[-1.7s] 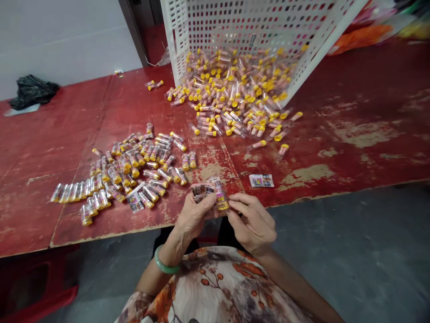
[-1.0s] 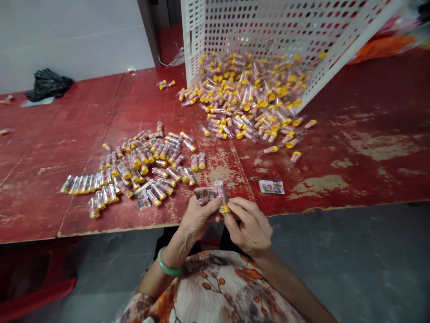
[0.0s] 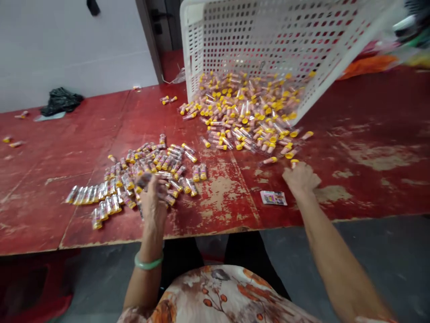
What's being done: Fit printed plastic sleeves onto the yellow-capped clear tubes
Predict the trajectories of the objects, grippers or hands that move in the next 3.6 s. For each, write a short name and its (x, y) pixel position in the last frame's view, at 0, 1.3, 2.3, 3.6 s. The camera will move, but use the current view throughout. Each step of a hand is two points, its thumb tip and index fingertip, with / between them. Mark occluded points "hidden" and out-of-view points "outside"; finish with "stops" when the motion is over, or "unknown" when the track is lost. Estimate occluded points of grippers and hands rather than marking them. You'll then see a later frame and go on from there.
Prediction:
yellow-capped clear tube: (294, 165) (210, 237) (214, 233) (231, 228)
right hand: (286, 164)/(295, 169) (215, 238)/(224, 229) (219, 231)/(224, 237) (235, 225)/(232, 219)

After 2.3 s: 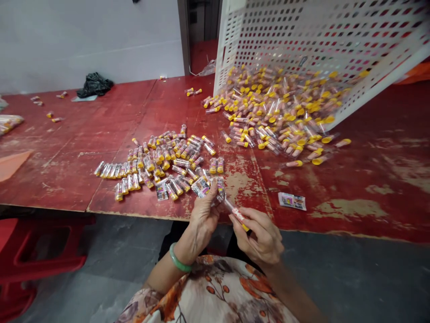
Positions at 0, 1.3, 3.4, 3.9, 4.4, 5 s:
stack of printed plastic sleeves: (201, 187) (202, 187) (208, 191) (208, 192) (216, 195) (211, 196)
yellow-capped clear tube: (236, 214) (253, 212) (248, 210) (243, 205) (240, 198) (229, 197)
left hand: (220, 183)/(219, 187) (221, 185)/(216, 186) (223, 187)/(222, 192) (228, 191)/(225, 196) (238, 205)/(233, 197) (231, 204)/(228, 198)
right hand: (234, 218)/(241, 221) (252, 214)/(250, 209) (240, 217)/(245, 212) (238, 219)/(241, 208) (233, 208)/(240, 205) (238, 212)/(233, 203)

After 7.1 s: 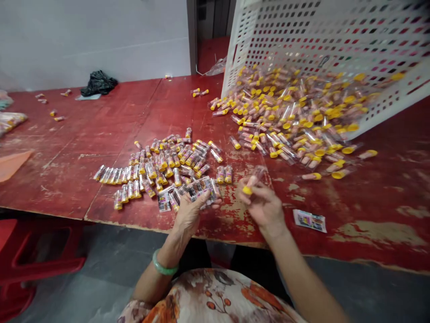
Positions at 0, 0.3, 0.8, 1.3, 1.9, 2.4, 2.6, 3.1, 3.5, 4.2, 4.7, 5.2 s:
stack of printed plastic sleeves: (198, 188) (206, 195) (200, 196) (207, 200) (212, 204) (215, 204) (216, 207) stops
yellow-capped clear tube: (253, 181) (235, 198) (239, 210) (239, 226) (232, 219) (232, 212) (234, 214) (234, 211) (236, 214) (235, 213) (236, 214) hidden
left hand: (212, 192)/(211, 189) (224, 200)/(218, 193) (220, 203)/(210, 190) (224, 206)/(217, 199) (229, 212)/(222, 205) (236, 216)/(231, 205) (238, 219)/(232, 208) (239, 218)/(234, 212) (242, 225)/(237, 213) stops
right hand: (250, 184)/(246, 184) (228, 208)/(234, 202) (235, 216)/(239, 208) (247, 233)/(247, 224) (232, 227)/(239, 215) (244, 227)/(240, 224) (246, 227)/(240, 228) (247, 227)/(243, 218) (247, 230)/(244, 225) (246, 234)/(248, 228) (242, 231)/(238, 227) (319, 176)/(311, 172)

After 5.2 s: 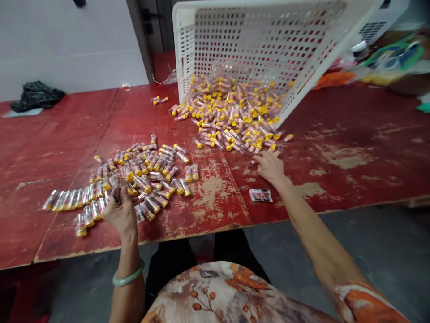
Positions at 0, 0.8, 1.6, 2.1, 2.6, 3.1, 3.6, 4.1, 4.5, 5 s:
stack of printed plastic sleeves: (183, 207) (181, 206) (180, 206) (181, 208) (185, 213) (187, 214) (165, 201) (175, 201) (184, 201) (179, 210)
yellow-capped clear tube: (259, 158) (210, 198) (216, 217) (210, 228) (198, 220) (198, 215) (175, 193) hidden hidden hidden
yellow-capped clear tube: (273, 158) (273, 158) (273, 158) (273, 158) (273, 158) (273, 158) (273, 158) (277, 155) (226, 220) (203, 222)
right hand: (261, 161)/(256, 159) (210, 201)/(221, 196) (218, 216)/(217, 209) (218, 228)/(216, 218) (206, 226)/(206, 216) (215, 220)/(211, 222) (225, 198)/(223, 197) (278, 159)/(277, 158) (229, 210)/(227, 208) (207, 213)/(208, 215)

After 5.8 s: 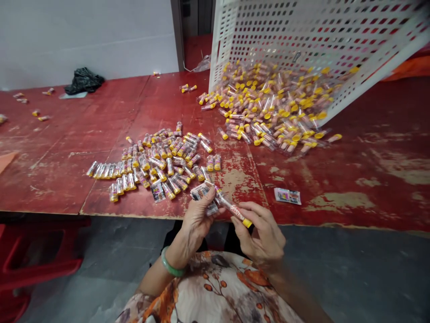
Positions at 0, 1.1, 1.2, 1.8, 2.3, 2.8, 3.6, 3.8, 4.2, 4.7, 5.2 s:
stack of printed plastic sleeves: (202, 194) (203, 191) (204, 191) (202, 190) (164, 165) (167, 181) (197, 184) (194, 184) (196, 186) stops
yellow-capped clear tube: (234, 211) (218, 188) (218, 188) (213, 182) hidden hidden hidden hidden hidden hidden hidden
yellow-capped clear tube: hidden hidden hidden hidden hidden (235, 144) (229, 184) (228, 191) (227, 207) (225, 201) (226, 203)
left hand: (216, 189)/(213, 191) (222, 192)/(219, 191) (222, 193)/(220, 191) (218, 190)/(215, 189) (169, 162)/(166, 164) (167, 168)/(168, 169) (213, 187)/(210, 181) (208, 185)/(201, 179) (213, 184)/(208, 185) (215, 182)/(211, 181) (215, 184)/(211, 186)
right hand: (235, 220)/(240, 210) (228, 203)/(221, 196) (229, 204)/(222, 195) (223, 200)/(217, 193) (218, 137)/(218, 131) (233, 148)/(233, 144) (218, 190)/(221, 187) (230, 197)/(223, 187) (230, 213)/(226, 201) (230, 212)/(226, 201) (225, 212)/(226, 199)

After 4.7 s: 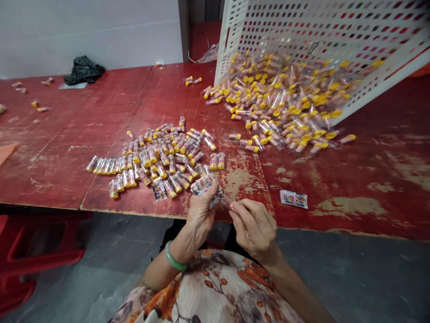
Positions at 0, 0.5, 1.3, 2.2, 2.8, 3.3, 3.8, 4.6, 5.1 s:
stack of printed plastic sleeves: (202, 187) (202, 187) (204, 188) (211, 193) (200, 184) (187, 172) (205, 180) stops
yellow-capped clear tube: (229, 204) (230, 205) (232, 206) (227, 191) (215, 182) (201, 167) (220, 184) hidden hidden
yellow-capped clear tube: (251, 148) (251, 148) (251, 148) (251, 148) (251, 148) (251, 148) (251, 148) (249, 141) (243, 186)
left hand: (220, 184)/(215, 181) (220, 186)/(215, 187) (222, 186)/(218, 186) (233, 199)/(228, 196) (214, 181)/(212, 181) (200, 168)/(201, 168) (220, 181)/(218, 176) unknown
right hand: (234, 215)/(231, 204) (229, 214)/(231, 203) (228, 210)/(233, 203) (236, 206)/(231, 203) (248, 172)/(245, 171) (231, 162)/(235, 146) (214, 194)/(217, 167) (252, 152)/(248, 151) (230, 193)/(237, 186)

